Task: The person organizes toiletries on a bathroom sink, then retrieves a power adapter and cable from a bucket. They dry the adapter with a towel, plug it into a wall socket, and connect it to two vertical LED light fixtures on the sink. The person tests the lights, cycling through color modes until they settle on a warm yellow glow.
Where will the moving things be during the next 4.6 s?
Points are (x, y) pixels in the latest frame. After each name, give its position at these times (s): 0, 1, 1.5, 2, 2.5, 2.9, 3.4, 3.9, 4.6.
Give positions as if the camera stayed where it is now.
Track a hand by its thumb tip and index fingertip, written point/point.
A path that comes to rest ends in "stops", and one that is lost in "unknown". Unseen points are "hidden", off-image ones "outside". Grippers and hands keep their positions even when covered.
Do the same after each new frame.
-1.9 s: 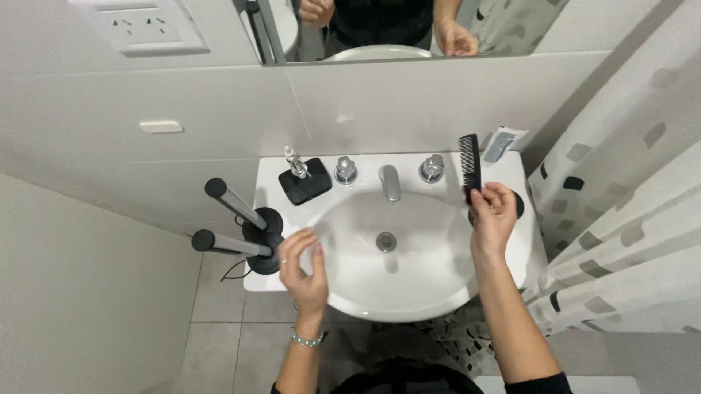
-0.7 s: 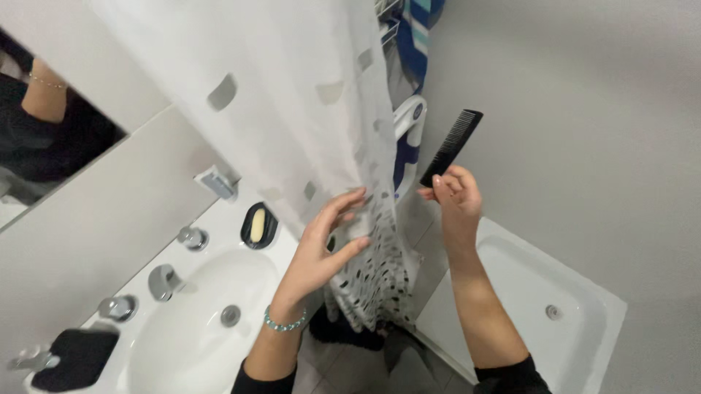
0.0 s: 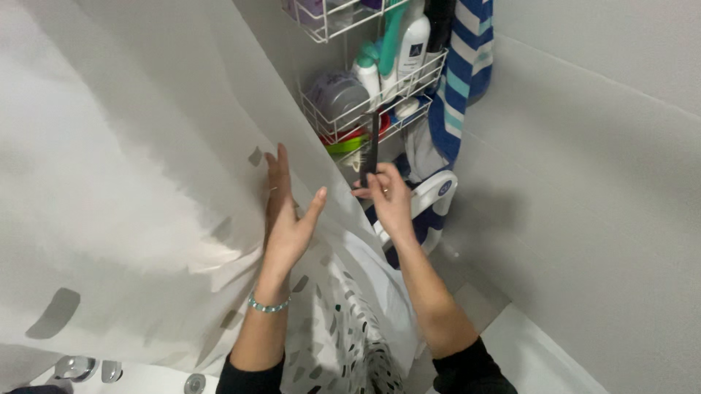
black comb: (371, 150) (359, 142) (354, 138) (353, 130) (351, 121) (352, 115) (350, 114) (351, 114) (337, 116)
white patterned shower curtain: (175, 208) (169, 182) (178, 178) (172, 176) (170, 175) (172, 171) (174, 169) (176, 167) (177, 174)
left hand: (327, 191)/(281, 147) (334, 180)/(318, 144) (331, 179)/(313, 145) (328, 189)/(311, 154) (327, 196)/(313, 160) (329, 197)/(314, 161) (330, 200)/(320, 163) (331, 203)/(319, 165) (322, 214)/(310, 175)
right hand: (370, 176)/(369, 170) (345, 78)/(345, 73) (370, 149)/(373, 147) (361, 146)/(365, 151) (356, 129)/(362, 134) (356, 122)/(362, 115) (357, 126)/(359, 114) (356, 127)/(358, 116) (348, 131)/(354, 119)

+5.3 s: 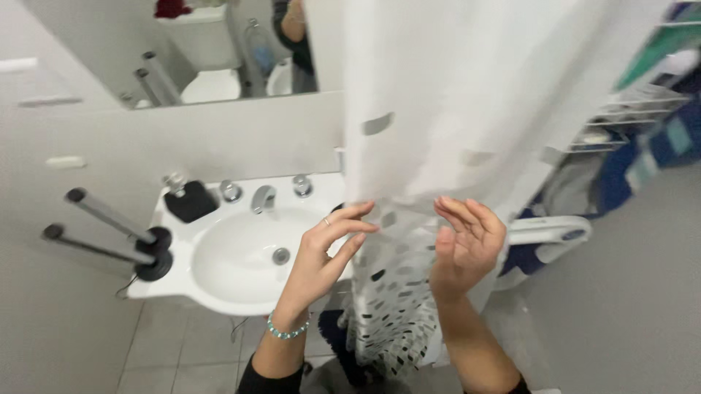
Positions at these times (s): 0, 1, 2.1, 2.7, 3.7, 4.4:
white patterned shower curtain: (460, 153) (509, 187) stops
black soap dispenser: (188, 200) (188, 200) (312, 166) (342, 181) (335, 176) (339, 182)
left hand: (365, 235)/(374, 222) (168, 210)/(150, 188) (293, 177)/(293, 148) (324, 194)/(325, 164) (333, 160)/(331, 153) (336, 167)/(340, 158)
right hand: (446, 225)/(474, 204) (236, 186)/(238, 173) (326, 176)/(329, 152) (352, 190)/(357, 168) (346, 227)/(374, 190) (354, 181)/(352, 166)

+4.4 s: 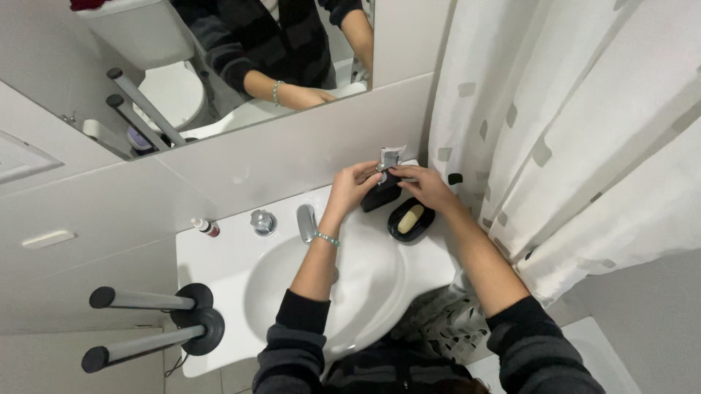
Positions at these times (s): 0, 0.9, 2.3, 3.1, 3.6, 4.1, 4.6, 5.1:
black soap dispenser: (381, 189) (377, 188) (384, 183) (390, 180) stops
black soap dish with soap bar: (411, 220) (407, 219) (387, 222) (385, 213) (386, 211) (380, 213) (373, 215) (380, 222)
left hand: (380, 175)/(378, 163) (369, 203)/(361, 179) (358, 184)/(371, 160) (386, 177)/(377, 158) (367, 199)/(365, 177) (383, 233)/(361, 196) (382, 232)/(351, 204) (375, 242)/(365, 205)
right hand: (398, 184)/(391, 168) (409, 236)/(418, 192) (392, 240)/(407, 207) (394, 230)/(403, 201) (398, 231)/(406, 199) (398, 225)/(402, 202) (399, 188)/(409, 167) (406, 189)/(411, 169)

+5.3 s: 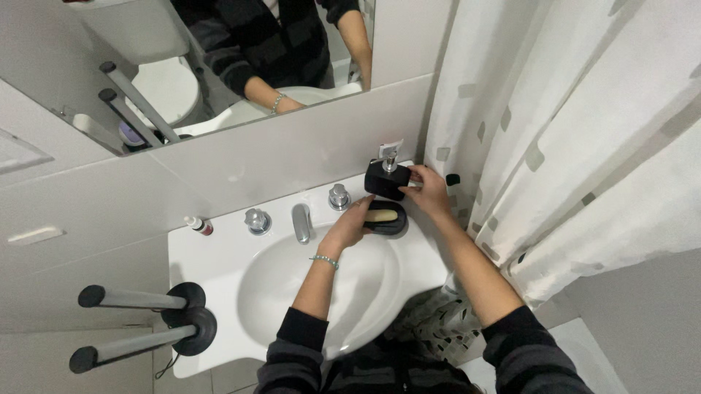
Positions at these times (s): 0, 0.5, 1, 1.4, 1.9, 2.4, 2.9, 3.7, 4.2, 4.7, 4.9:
black soap dish with soap bar: (383, 218) (379, 215) (379, 214) (372, 211) (379, 211) (380, 213) (351, 216) stops
small bottle with white cap: (199, 224) (199, 224) (199, 224) (199, 224) (199, 224) (199, 224) (199, 224) (203, 225) (262, 248) (331, 189) (348, 178)
left hand: (371, 233)/(374, 196) (359, 225)/(375, 194) (365, 211)/(368, 194) (364, 222)/(362, 190) (368, 230)/(372, 190) (368, 230)/(374, 194) (327, 237)/(324, 225) (223, 307)/(222, 291) (275, 257)/(271, 239) (309, 225)/(287, 194) (290, 237)/(280, 211)
right hand: (402, 188)/(409, 168) (397, 189)/(406, 169) (406, 153)/(403, 135) (411, 149)/(413, 144) (392, 193)/(404, 168) (399, 189)/(407, 168) (356, 206)/(356, 201) (205, 224)/(205, 212) (270, 240)/(274, 236) (341, 185)/(344, 177) (357, 168)/(358, 164)

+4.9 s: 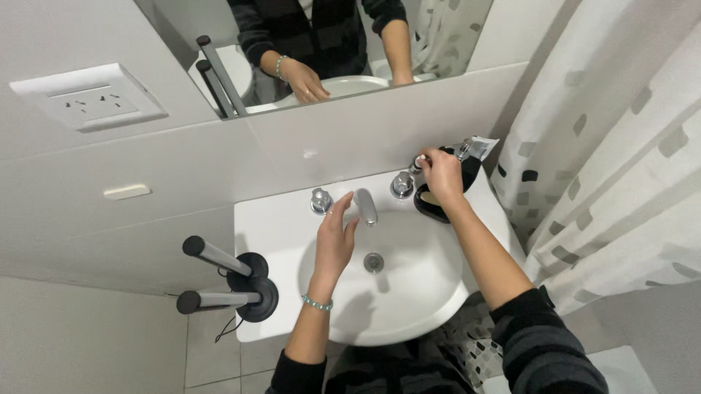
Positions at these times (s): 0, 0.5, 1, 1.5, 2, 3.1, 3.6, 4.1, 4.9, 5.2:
LED light bar on round base: (225, 258) (225, 258) (225, 258) (225, 258) (225, 258) (269, 178) (271, 172) stops
LED light bar on round base: (225, 300) (225, 300) (225, 300) (225, 300) (227, 286) (243, 206) (240, 197) stops
left hand: (357, 218)/(351, 192) (346, 233)/(341, 207) (343, 232)/(340, 207) (335, 252)/(333, 235) (254, 286)/(218, 290) (261, 218)/(244, 207) (261, 219)/(247, 207) stops
right hand: (419, 158)/(421, 154) (421, 155)/(421, 153) (408, 169)/(412, 160) (366, 225)/(365, 218) (253, 250)/(240, 221) (280, 193)/(285, 170) (284, 191)/(289, 176) stops

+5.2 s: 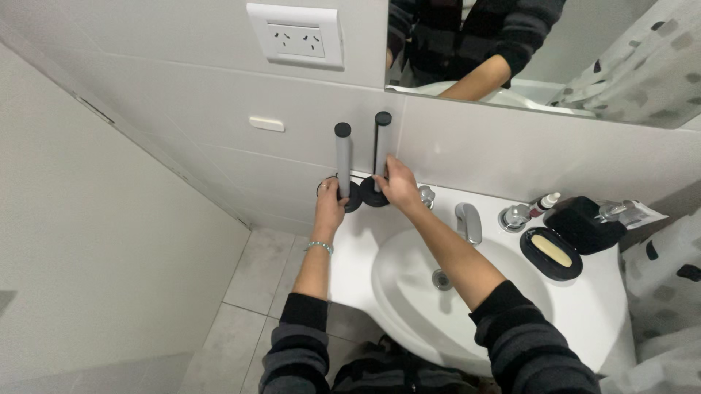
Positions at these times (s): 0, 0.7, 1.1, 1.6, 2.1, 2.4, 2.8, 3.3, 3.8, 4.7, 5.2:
black power cable: (322, 184) (322, 184) (322, 184) (322, 184) (322, 184) (322, 184) (322, 184) (322, 184) (317, 193) (271, 191) (264, 199)
left hand: (345, 201)/(339, 180) (339, 203)/(339, 182) (330, 209)/(331, 188) (308, 247)/(315, 241) (261, 236)/(257, 230) (249, 213)/(252, 202) (286, 207)/(291, 199) (274, 211)/(286, 208) (270, 219)/(280, 215) (305, 207)/(312, 208) (284, 229)/(293, 252)
right hand: (375, 176)/(387, 165) (375, 180)/(389, 168) (388, 181)/(400, 157) (377, 222)/(376, 219) (337, 222)/(334, 220) (333, 217)/(331, 211) (303, 228)/(299, 222) (328, 223)/(342, 217) (333, 216)/(335, 221) (282, 243)/(266, 252) (311, 216)/(297, 213)

